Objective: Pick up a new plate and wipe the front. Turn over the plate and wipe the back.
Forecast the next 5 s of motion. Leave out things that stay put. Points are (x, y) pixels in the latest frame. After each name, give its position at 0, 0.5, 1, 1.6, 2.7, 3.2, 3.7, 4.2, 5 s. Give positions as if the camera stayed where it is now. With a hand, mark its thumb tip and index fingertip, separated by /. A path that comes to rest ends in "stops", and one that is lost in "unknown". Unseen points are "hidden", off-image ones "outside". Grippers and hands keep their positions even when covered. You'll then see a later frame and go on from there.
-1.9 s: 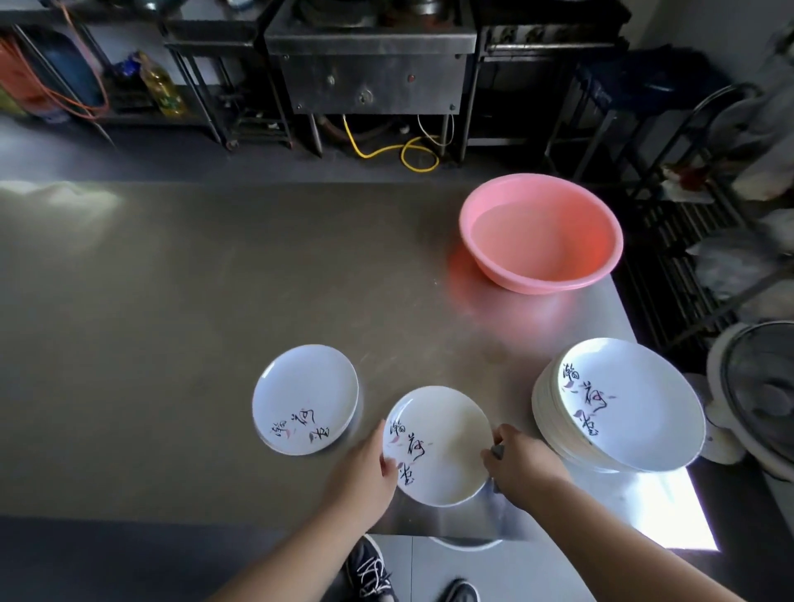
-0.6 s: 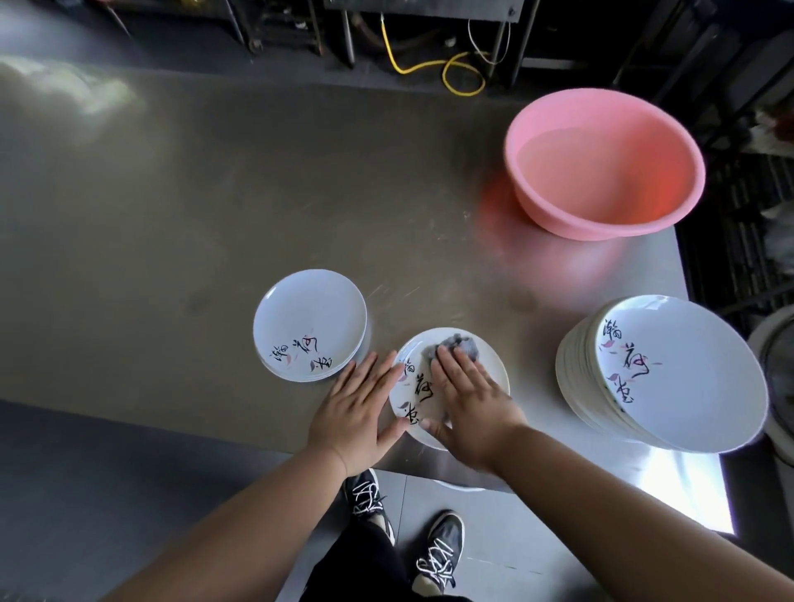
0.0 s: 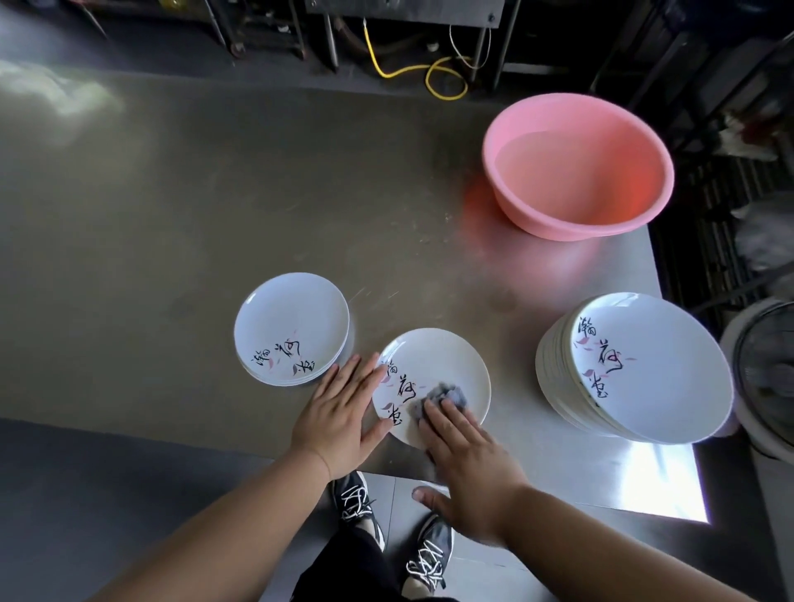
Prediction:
gray wiping cloth: (442, 401) (460, 414) (476, 395) (475, 371) (477, 384) (475, 407) (486, 399) (479, 417) (476, 372)
left hand: (385, 416)/(379, 365) (386, 416)/(380, 365) (388, 415)/(379, 366) (390, 441)/(387, 428) (407, 458)/(400, 419) (435, 466)/(415, 432) (410, 463)/(406, 428) (434, 463)/(422, 438) (418, 447)/(408, 414)
right hand: (413, 490)/(426, 417) (432, 495)/(447, 437) (436, 445)/(463, 394) (445, 411)/(460, 365) (440, 440)/(459, 387) (434, 472)/(455, 412) (443, 460)/(464, 403) (439, 479)/(457, 416) (458, 408)/(465, 383)

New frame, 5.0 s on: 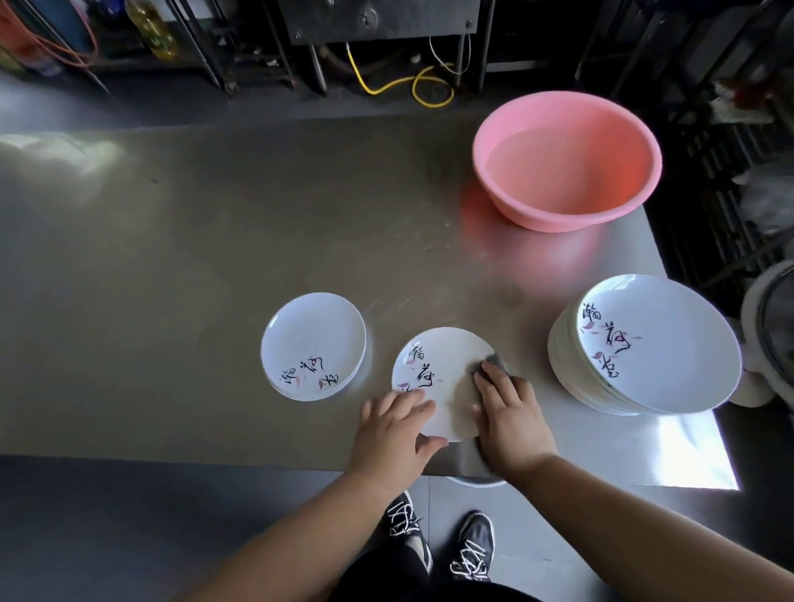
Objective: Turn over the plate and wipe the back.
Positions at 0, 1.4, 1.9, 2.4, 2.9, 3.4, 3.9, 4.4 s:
white plate with calligraphy: (448, 384) (473, 295) (527, 155) (598, 115) (600, 31) (612, 45) (642, 99) (660, 63)
gray wiping cloth: (491, 367) (571, 296) (739, 90) (600, 27) (585, 99) (645, 80) outside outside
left hand: (444, 444)/(431, 414) (397, 257)/(403, 276) (421, 166)/(434, 112) (491, 123)/(495, 51) (492, 49)/outside (512, 59)/outside (532, 59)/outside (538, 15)/outside
right hand: (478, 403)/(482, 378) (565, 270)/(550, 291) outside/(748, 49) (575, 174)/(567, 38) (555, 214)/(583, 67) (624, 171)/(665, 28) outside outside

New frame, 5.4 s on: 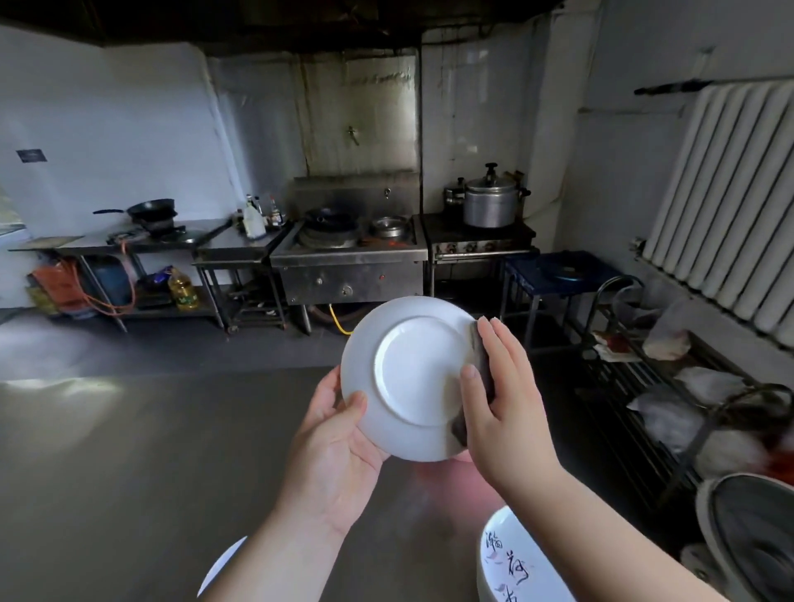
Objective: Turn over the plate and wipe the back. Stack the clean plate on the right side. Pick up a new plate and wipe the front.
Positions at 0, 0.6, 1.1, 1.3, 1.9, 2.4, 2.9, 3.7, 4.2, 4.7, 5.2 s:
white plate with calligraphy: (416, 379) (418, 408) (410, 373) (423, 382) (467, 394) (525, 490) (537, 565) (524, 581) (539, 583) (576, 572) (576, 572)
white plate with calligraphy: (230, 573) (230, 573) (230, 573) (230, 573) (230, 573) (230, 573) (230, 573) (230, 573) (230, 573) (219, 552) (102, 526)
gray wiping cloth: (475, 379) (473, 389) (458, 400) (487, 378) (529, 401) (621, 464) (669, 584) (606, 541) (591, 526) (383, 538) (303, 582)
left hand: (373, 393)/(367, 354) (377, 390)/(388, 360) (378, 382)/(381, 344) (405, 405)/(402, 354) (475, 414)/(487, 385) (528, 496)/(530, 465) (504, 505)/(537, 515) (490, 551)/(480, 559) (486, 541)/(461, 514) (246, 586)/(234, 591) outside
right hand: (471, 364)/(487, 320) (467, 391)/(464, 336) (452, 409)/(475, 352) (494, 358)/(489, 325) (538, 396)/(546, 358) (606, 441)/(596, 442) (631, 510)/(686, 596) (606, 559)/(595, 535) (583, 533)/(597, 532) (365, 547)/(386, 543) (298, 588)/(308, 579)

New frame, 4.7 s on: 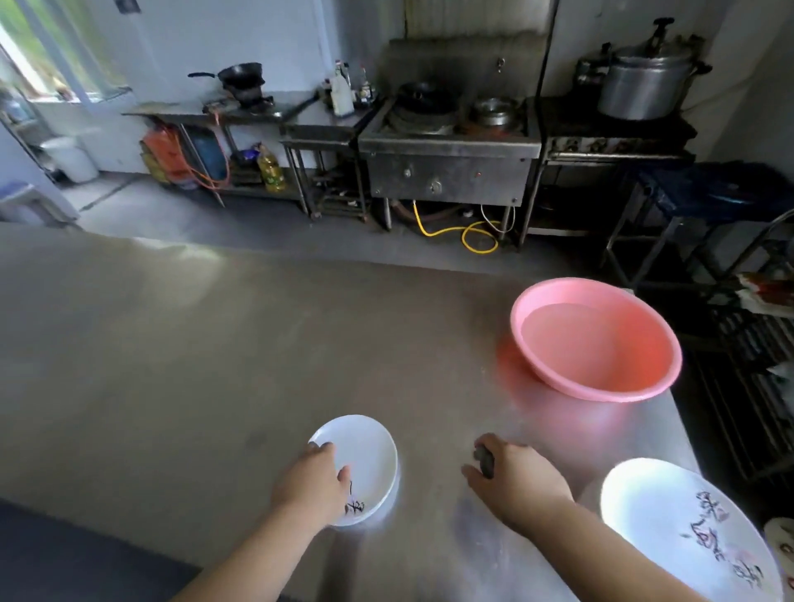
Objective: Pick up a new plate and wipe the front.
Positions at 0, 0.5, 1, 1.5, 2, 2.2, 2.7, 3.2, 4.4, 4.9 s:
white plate with calligraphy: (351, 468) (347, 468) (360, 467) (463, 530) (474, 536) (475, 536) (477, 534) (478, 534) (473, 523) (471, 516)
gray wiping cloth: (485, 459) (392, 470) (414, 471) (529, 546) (541, 554) (499, 519) (472, 489) (478, 496) (511, 530) (514, 505)
left hand: (343, 462)/(331, 463) (300, 470)/(297, 464) (309, 465)/(315, 452) (415, 543)/(420, 508) (429, 549)/(417, 501) (442, 567)/(426, 503) (442, 572)/(426, 508) (443, 571)/(425, 508) (443, 571)/(425, 514) (439, 566)/(427, 520)
right hand: (466, 464)/(487, 464) (387, 474)/(396, 468) (404, 486)/(409, 480) (519, 563)/(528, 561) (532, 561)/(546, 559) (493, 537)/(500, 503) (445, 548)/(461, 488) (448, 566)/(461, 499) (485, 588)/(500, 530) (484, 547)/(501, 502)

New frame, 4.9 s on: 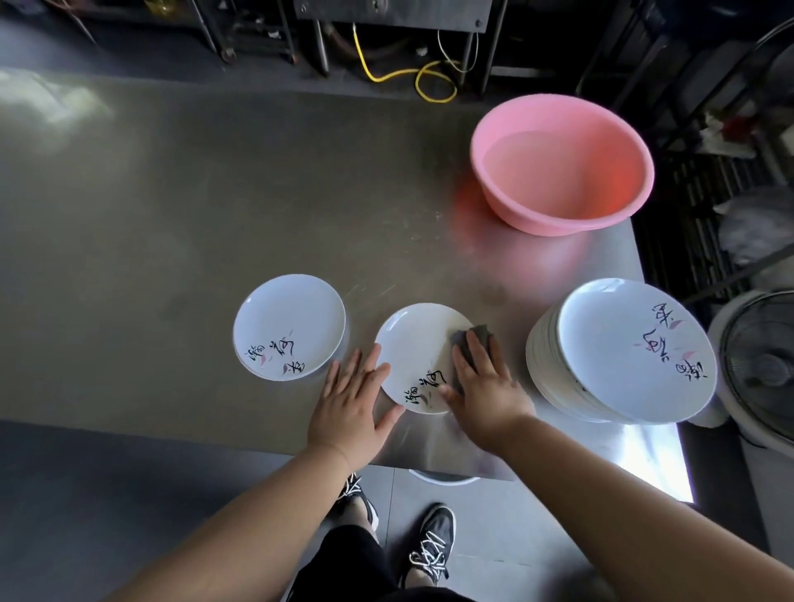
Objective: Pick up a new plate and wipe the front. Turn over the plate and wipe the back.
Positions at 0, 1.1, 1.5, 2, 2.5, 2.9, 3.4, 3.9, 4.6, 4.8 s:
white plate with calligraphy: (428, 357) (418, 366) (420, 373) (418, 368) (421, 362) (422, 363) stops
gray wiping cloth: (471, 343) (463, 363) (462, 341) (457, 336) (466, 333) (470, 338) (469, 345) (466, 342) (477, 412) (473, 404)
left hand: (396, 404)/(383, 367) (409, 422)/(411, 413) (402, 421)/(400, 383) (414, 427)/(402, 395) (404, 414)/(405, 387) (403, 422)/(410, 399) (418, 430)/(408, 387) (412, 423)/(407, 387) (390, 377)/(364, 362) (398, 366)/(371, 362)
right hand: (441, 382)/(459, 342) (428, 409)/(449, 361) (441, 386)/(452, 341) (433, 376)/(445, 334) (444, 377)/(455, 334) (444, 376)/(456, 340) (451, 387)/(458, 345) (452, 382)/(456, 348) (465, 368)/(482, 381) (466, 357)/(482, 380)

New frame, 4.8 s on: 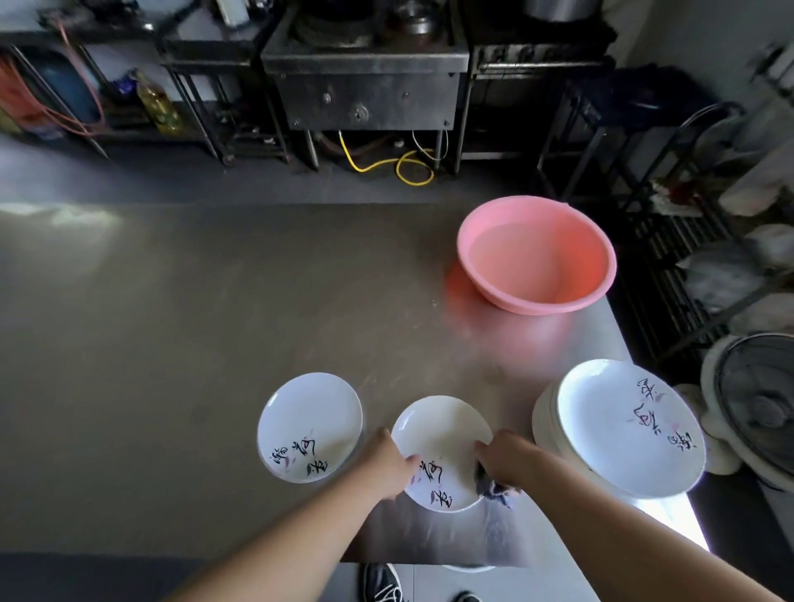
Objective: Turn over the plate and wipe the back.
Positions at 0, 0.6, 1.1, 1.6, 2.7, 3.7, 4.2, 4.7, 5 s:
white plate with calligraphy: (442, 453) (443, 368) (413, 285) (410, 289) (391, 296) (394, 273) (408, 221) (410, 221) (385, 222)
gray wiping cloth: (491, 485) (528, 368) (543, 257) (401, 211) (451, 328) (467, 329) (472, 293) (509, 237) (441, 293)
left hand: (417, 456)/(390, 453) (396, 356)/(387, 328) (348, 281)/(358, 242) (353, 282)/(366, 231) (327, 287)/(336, 226) (312, 253)/(332, 186) (351, 241)/(334, 172) (343, 213)/(359, 154) (323, 200)/(335, 155)
right hand: (478, 439)/(496, 459) (502, 356)/(509, 348) (534, 228)/(524, 237) (361, 279)/(382, 205) (453, 310)/(479, 231) (450, 315)/(502, 219) (490, 248)/(524, 175) (489, 208)/(507, 134) (429, 271)/(499, 177)

